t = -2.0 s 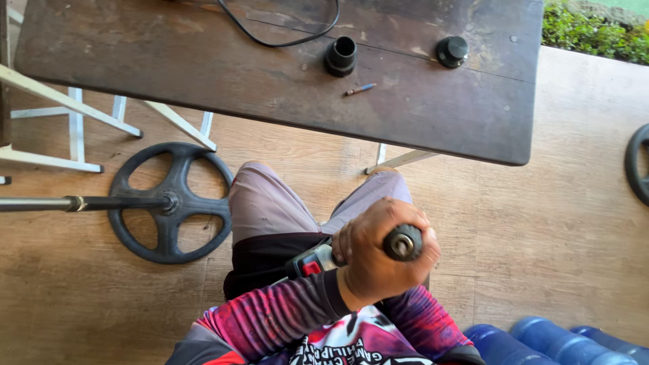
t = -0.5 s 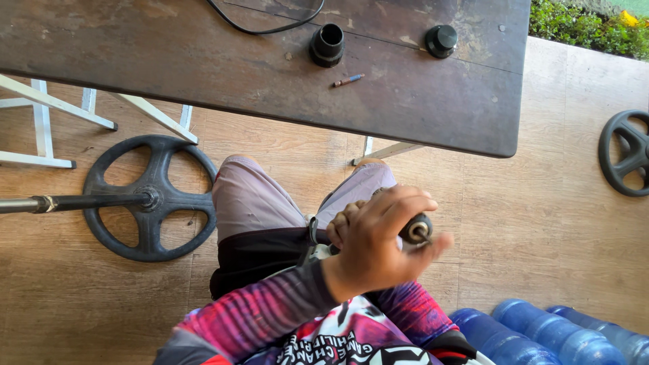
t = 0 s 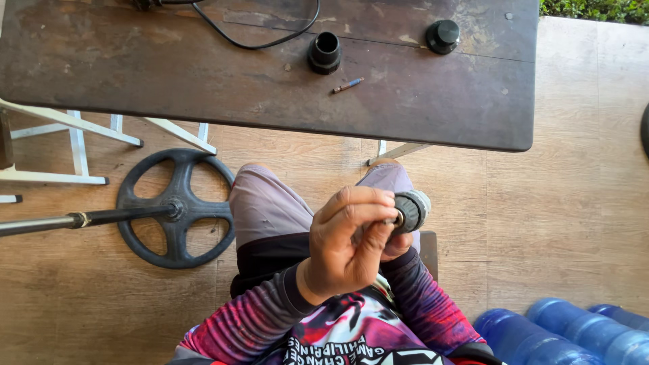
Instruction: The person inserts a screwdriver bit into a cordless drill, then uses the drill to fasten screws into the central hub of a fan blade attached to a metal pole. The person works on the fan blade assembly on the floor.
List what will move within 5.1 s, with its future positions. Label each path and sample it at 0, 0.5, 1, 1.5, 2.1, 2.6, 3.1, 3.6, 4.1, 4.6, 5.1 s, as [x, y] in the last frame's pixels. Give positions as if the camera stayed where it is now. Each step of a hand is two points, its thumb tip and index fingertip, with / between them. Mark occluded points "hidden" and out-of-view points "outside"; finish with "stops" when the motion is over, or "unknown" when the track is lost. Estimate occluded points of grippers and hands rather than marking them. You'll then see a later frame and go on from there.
grey and black cordless drill with bit: [406, 215] [391, 212] [395, 218] [401, 243] [400, 241] [386, 250] [385, 246] [373, 230] [374, 237] [371, 231] [383, 259]
left hand: [391, 219]/[389, 210] [423, 205]/[427, 186] [429, 242]/[423, 195] [441, 230]/[423, 233] [437, 231]/[419, 234] [419, 262]/[400, 251] [415, 259]/[401, 252] [404, 241]/[390, 234] [407, 251]/[393, 247] [405, 240]/[394, 238] [418, 274]/[400, 265]
right hand: [404, 240]/[385, 207] [416, 219]/[423, 191] [378, 233]/[384, 213] [376, 240]/[381, 226] [387, 240]/[390, 232] [415, 247]/[408, 242] [412, 260]/[397, 254] [406, 231]/[395, 226] [399, 235]/[386, 226] [398, 234]/[380, 221] [400, 240]/[374, 222]

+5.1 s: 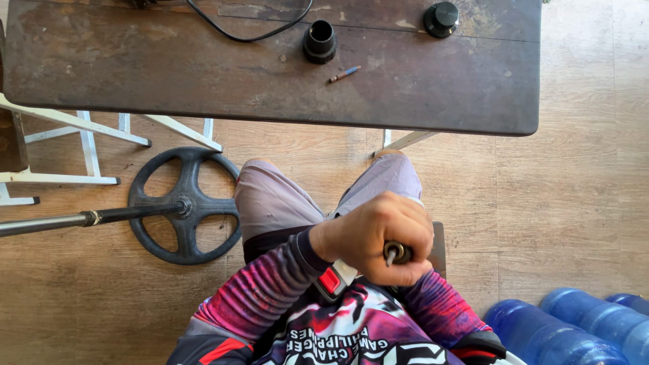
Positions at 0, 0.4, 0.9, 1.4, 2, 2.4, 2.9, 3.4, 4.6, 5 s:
grey and black cordless drill with bit: [389, 254] [389, 243] [393, 218] [384, 230] [383, 216] [381, 204] [371, 173] [380, 190] [374, 190] [382, 186]
left hand: [425, 271]/[405, 262] [425, 253]/[411, 248] [345, 200]/[354, 190] [317, 177]/[333, 172] [369, 230]/[368, 182] [385, 220]/[374, 174] [371, 169]/[342, 126] [389, 193]/[365, 150] [385, 200]/[367, 155] [379, 198]/[379, 156]
right hand: [408, 235]/[382, 217] [407, 233]/[375, 212] [393, 245]/[360, 219] [361, 259]/[351, 236] [372, 239]/[350, 205] [374, 227]/[350, 196] [368, 205]/[396, 177] [345, 191]/[365, 134] [350, 182]/[364, 139] [356, 175]/[377, 139]

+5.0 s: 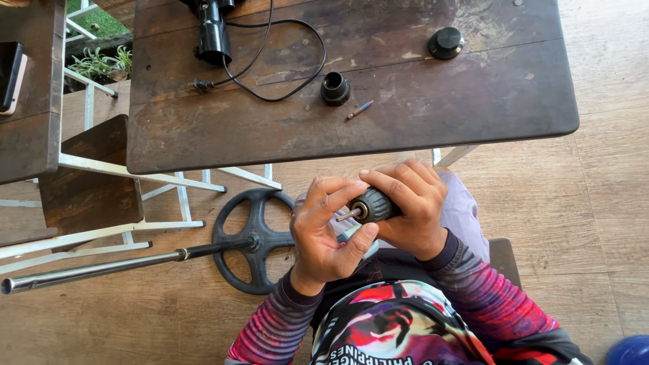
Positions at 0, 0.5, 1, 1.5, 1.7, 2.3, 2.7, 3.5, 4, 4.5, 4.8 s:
grey and black cordless drill with bit: [374, 213] [374, 213] [374, 216] [377, 215] [376, 216] [383, 221] [381, 218] [364, 225] [358, 218] [347, 268] [353, 278]
left hand: [371, 224]/[363, 187] [367, 224]/[361, 192] [374, 225]/[358, 193] [376, 226]/[365, 194] [392, 231]/[367, 191] [403, 246]/[384, 206] [394, 234]/[392, 192] [396, 227]/[386, 192] [384, 229]/[364, 163] [360, 254]/[376, 215] [355, 284]/[362, 250]
right hand: [355, 204]/[365, 171] [358, 206]/[367, 175] [359, 208]/[368, 177] [357, 205]/[373, 183] [360, 205]/[374, 183] [358, 219]/[386, 195] [369, 207]/[391, 188] [370, 215]/[388, 190] [365, 219]/[377, 190] [356, 261]/[333, 236] [368, 302]/[332, 260]

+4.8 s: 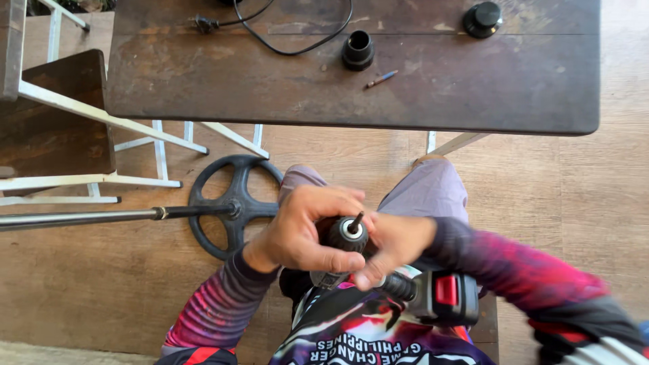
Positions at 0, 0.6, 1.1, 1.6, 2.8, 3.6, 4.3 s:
grey and black cordless drill with bit: [350, 259] [366, 235] [365, 249] [367, 244] [371, 247] [366, 255] [371, 263]
left hand: [354, 264]/[364, 231] [383, 245]/[364, 220] [385, 253]/[362, 228] [390, 263]/[364, 234] [377, 279]/[365, 244] [371, 260]/[359, 226] [375, 274]/[371, 271]
right hand: [362, 283]/[327, 239] [374, 276]/[370, 213] [406, 312]/[370, 234] [360, 280]/[367, 231] [356, 269]/[371, 225] [388, 280]/[373, 226] [368, 248]/[375, 232]

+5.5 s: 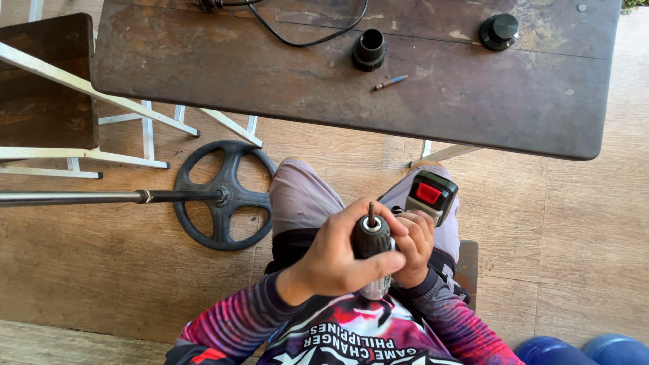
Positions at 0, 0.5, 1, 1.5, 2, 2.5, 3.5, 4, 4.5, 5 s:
grey and black cordless drill with bit: [378, 253] [389, 256] [424, 243] [410, 244] [407, 241] [406, 247] [403, 246] [403, 253] [396, 272] [382, 260]
left hand: [392, 262]/[391, 232] [361, 223]/[397, 199] [401, 240]/[418, 216] [410, 245]/[396, 226] [406, 229]/[395, 219] [392, 235]/[380, 222] [390, 228]/[381, 215] [385, 240]/[374, 228] [374, 267]/[367, 252] [384, 245]/[381, 233]
right hand: [380, 236]/[391, 226] [372, 249]/[383, 228] [405, 265]/[400, 207] [398, 271]/[368, 241] [400, 265]/[376, 214] [403, 275]/[367, 239] [386, 272]/[368, 253] [395, 272]/[398, 226] [370, 251]/[383, 235] [383, 234]/[394, 226]

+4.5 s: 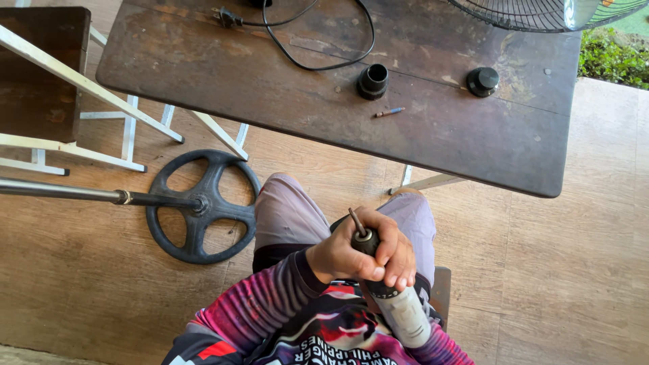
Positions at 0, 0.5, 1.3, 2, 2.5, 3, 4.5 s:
grey and black cordless drill with bit: [389, 285] [380, 272] [385, 275] [398, 279] [392, 273] [390, 277] [389, 271]
left hand: [379, 278]/[373, 263] [387, 257]/[384, 245] [366, 227]/[386, 217] [367, 249]/[399, 230] [353, 213]/[376, 220] [402, 260]/[404, 249] [385, 266]/[397, 240]
right hand: [359, 264]/[373, 248] [378, 247]/[391, 240] [386, 245]/[371, 230] [371, 273]/[371, 255] [360, 274]/[363, 250] [374, 260]/[373, 249] [377, 245]/[397, 236]

